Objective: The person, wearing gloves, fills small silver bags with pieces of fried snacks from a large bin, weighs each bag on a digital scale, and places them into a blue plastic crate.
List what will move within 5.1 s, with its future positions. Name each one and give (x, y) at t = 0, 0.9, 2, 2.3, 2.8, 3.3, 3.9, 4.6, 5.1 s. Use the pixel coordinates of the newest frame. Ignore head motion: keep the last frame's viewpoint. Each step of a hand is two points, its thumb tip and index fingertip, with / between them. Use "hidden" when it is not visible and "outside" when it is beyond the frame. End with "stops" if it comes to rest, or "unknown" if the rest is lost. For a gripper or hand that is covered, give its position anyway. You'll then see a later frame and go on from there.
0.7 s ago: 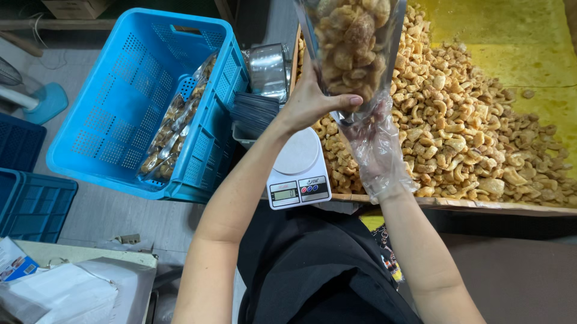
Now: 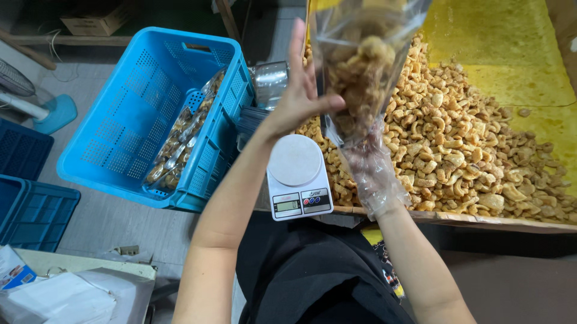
clear silver pouch of fried snacks: (362, 67) (333, 112) (330, 226) (331, 225) (332, 226) (334, 225) (315, 212) (155, 78) (178, 93)
left hand: (345, 106)/(293, 22) (338, 96)/(321, 80) (324, 192)/(333, 166) (339, 182)/(339, 175) (347, 183)/(345, 180) (311, 184)/(307, 181) (297, 176)/(305, 177) (137, 74)/(135, 51) (175, 103)/(170, 83)
right hand: (374, 129)/(362, 118) (347, 151)/(327, 143) (356, 191)/(347, 181) (355, 184)/(348, 179) (357, 186)/(354, 183) (364, 185)/(363, 186) (332, 169)/(327, 166) (159, 45)/(152, 41) (184, 80)/(177, 74)

